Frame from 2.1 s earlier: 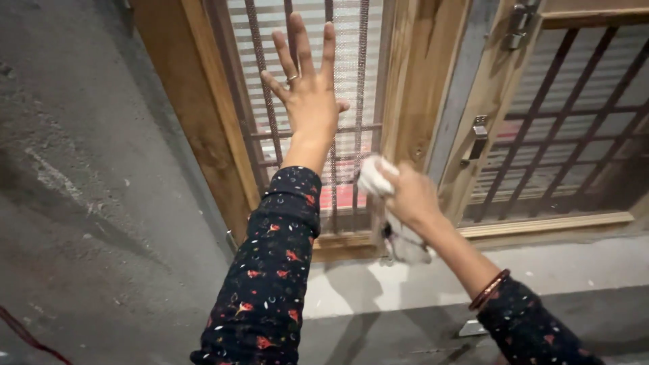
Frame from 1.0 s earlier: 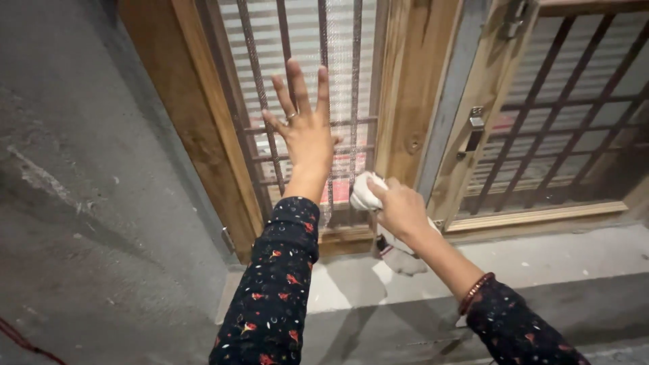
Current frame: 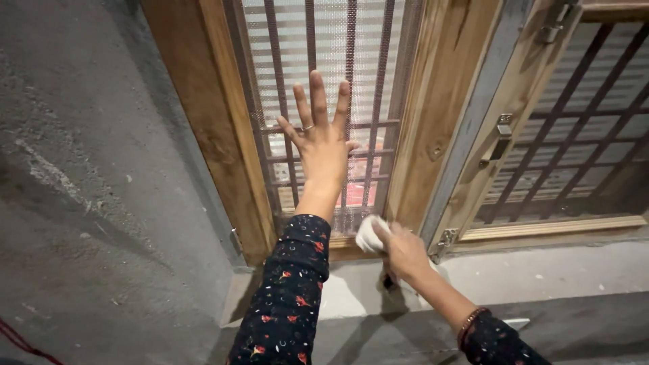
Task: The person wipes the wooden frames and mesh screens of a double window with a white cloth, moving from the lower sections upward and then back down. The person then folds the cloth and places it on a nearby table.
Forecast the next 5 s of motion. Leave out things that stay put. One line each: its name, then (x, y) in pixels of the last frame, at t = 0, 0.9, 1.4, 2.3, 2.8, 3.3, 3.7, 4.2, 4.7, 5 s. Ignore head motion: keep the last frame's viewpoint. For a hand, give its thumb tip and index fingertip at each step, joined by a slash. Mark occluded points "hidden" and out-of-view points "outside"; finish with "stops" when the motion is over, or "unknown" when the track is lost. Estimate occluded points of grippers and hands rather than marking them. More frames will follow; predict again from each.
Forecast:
white cloth: (377, 243) (366, 279) (306, 266) (370, 271) (314, 263) (317, 262) (363, 263) (328, 228) outside outside
left hand: (361, 147)/(347, 81) (339, 166)/(339, 118) (264, 194)/(293, 165) (248, 204)/(270, 171) (248, 212)/(264, 181) (241, 213)/(259, 182) (231, 216)/(246, 185) (192, 238)/(201, 168) (78, 68)/outside unknown
right hand: (389, 252)/(373, 223) (371, 284)/(355, 255) (283, 251)/(274, 244) (362, 259)/(351, 243) (302, 250)/(298, 243) (305, 248)/(295, 238) (357, 260)/(350, 240) (336, 209)/(319, 188) outside unknown

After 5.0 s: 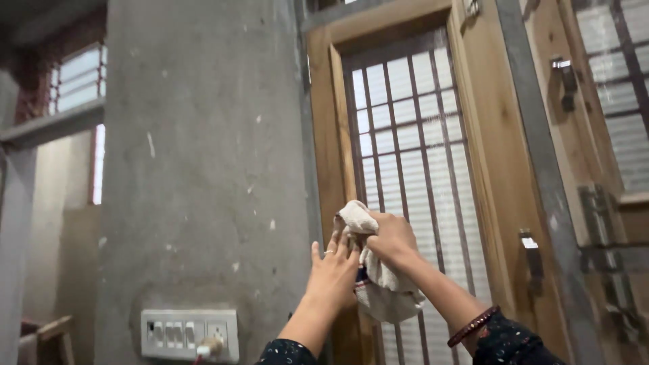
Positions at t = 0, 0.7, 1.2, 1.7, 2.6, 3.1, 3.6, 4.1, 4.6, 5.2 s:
white cloth: (377, 266) (357, 148) (350, 111) (344, 84) (341, 101) (341, 123) (343, 124) (350, 154) (345, 147) (354, 179)
left hand: (352, 290)/(357, 238) (336, 169)/(330, 142) (329, 127)/(327, 113) (337, 109)/(322, 83) (324, 112)/(318, 98) (327, 123)/(321, 102) (327, 127)/(324, 119) (331, 133)/(319, 112) (327, 138)/(318, 123) (325, 160)/(313, 125)
right hand: (373, 236)/(360, 217) (355, 126)/(351, 108) (347, 87)/(345, 73) (328, 60)/(329, 53) (321, 85)/(333, 72) (327, 101)/(333, 91) (325, 104)/(337, 91) (338, 130)/(343, 121) (334, 122)/(344, 115) (339, 161)/(346, 153)

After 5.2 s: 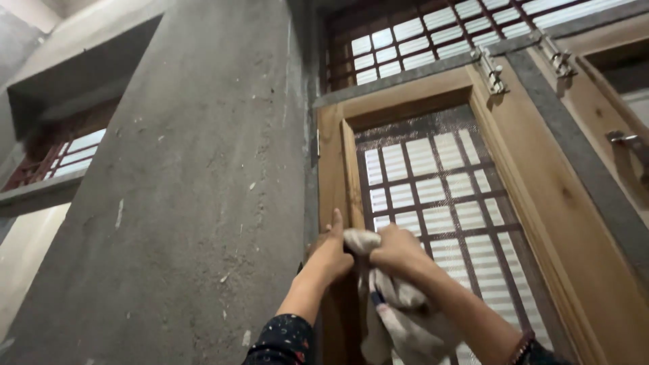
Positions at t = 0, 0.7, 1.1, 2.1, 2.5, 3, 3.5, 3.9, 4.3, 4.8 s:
white cloth: (393, 296) (399, 349) outside outside outside outside outside outside outside outside
left hand: (346, 260)/(333, 210) (349, 315)/(343, 251) outside/(350, 320) outside outside outside outside outside outside outside
right hand: (370, 263)/(379, 252) (382, 303)/(370, 278) (392, 341)/(377, 308) outside outside outside outside outside outside outside

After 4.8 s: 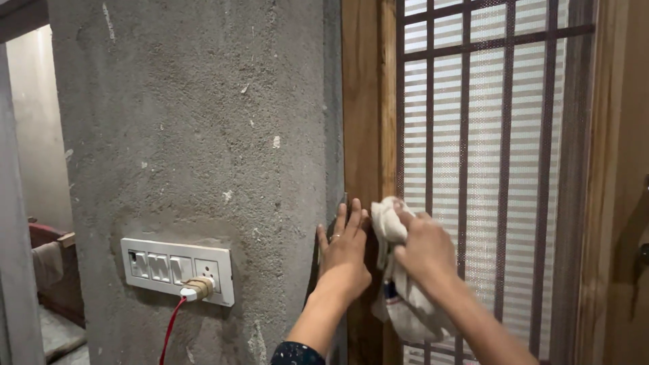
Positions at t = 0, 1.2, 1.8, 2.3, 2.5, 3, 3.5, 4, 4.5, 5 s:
white cloth: (401, 272) (398, 305) (396, 285) (389, 331) (388, 347) (388, 297) (389, 347) (398, 311) (392, 356) (405, 347)
left hand: (353, 266)/(363, 219) (356, 283)/(368, 225) (354, 292)/(361, 269) (348, 312)/(355, 256) (357, 315)/(354, 262) (362, 291)/(360, 260) (346, 339)/(357, 289) (349, 302)/(359, 256) (353, 354)/(362, 302) (356, 343)/(357, 284)
right hand: (405, 246)/(398, 209) (402, 295)/(393, 248) (395, 260)/(390, 221) (393, 331)/(388, 277) (400, 358)/(385, 310) (386, 272)/(380, 232) (393, 354)/(383, 305) (393, 286)/(387, 246) (390, 356)/(383, 302) (399, 320)/(393, 278)

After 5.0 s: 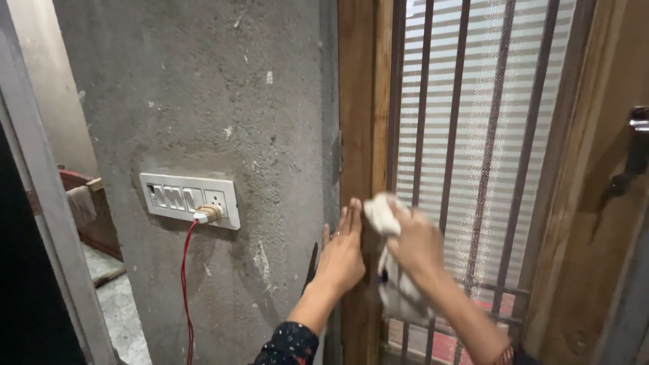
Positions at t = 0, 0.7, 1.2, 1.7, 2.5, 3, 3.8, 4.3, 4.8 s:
white cloth: (396, 259) (372, 295) (371, 120) outside outside outside outside (385, 20) outside
left hand: (351, 255)/(353, 203) (344, 274)/(334, 226) (329, 112)/(335, 47) outside outside outside outside outside outside
right hand: (392, 236)/(389, 199) (383, 309)/(372, 270) (362, 93)/(356, 37) outside outside outside outside (350, 1)/outside outside

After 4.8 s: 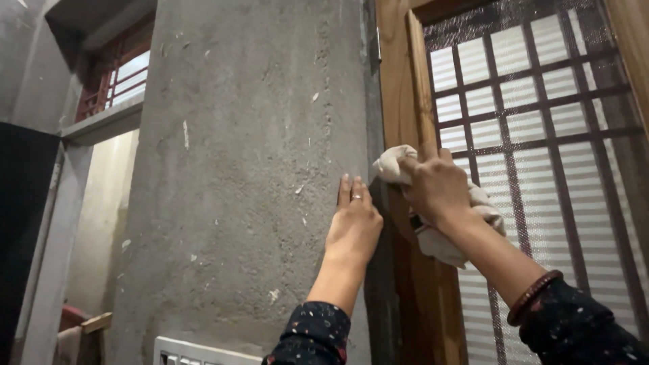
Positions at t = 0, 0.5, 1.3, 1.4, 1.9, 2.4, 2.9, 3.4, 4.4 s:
white cloth: (436, 208) (451, 315) (443, 310) (443, 338) outside outside outside outside outside
left hand: (370, 216)/(364, 198) (374, 283)/(374, 260) (365, 322)/(362, 297) (365, 321)/(360, 296) (362, 336)/(360, 317) outside/(360, 348) outside/(378, 363) outside outside
right hand: (406, 188)/(402, 163) (421, 285)/(405, 259) (412, 283)/(404, 258) (407, 312)/(403, 283) outside outside outside outside outside

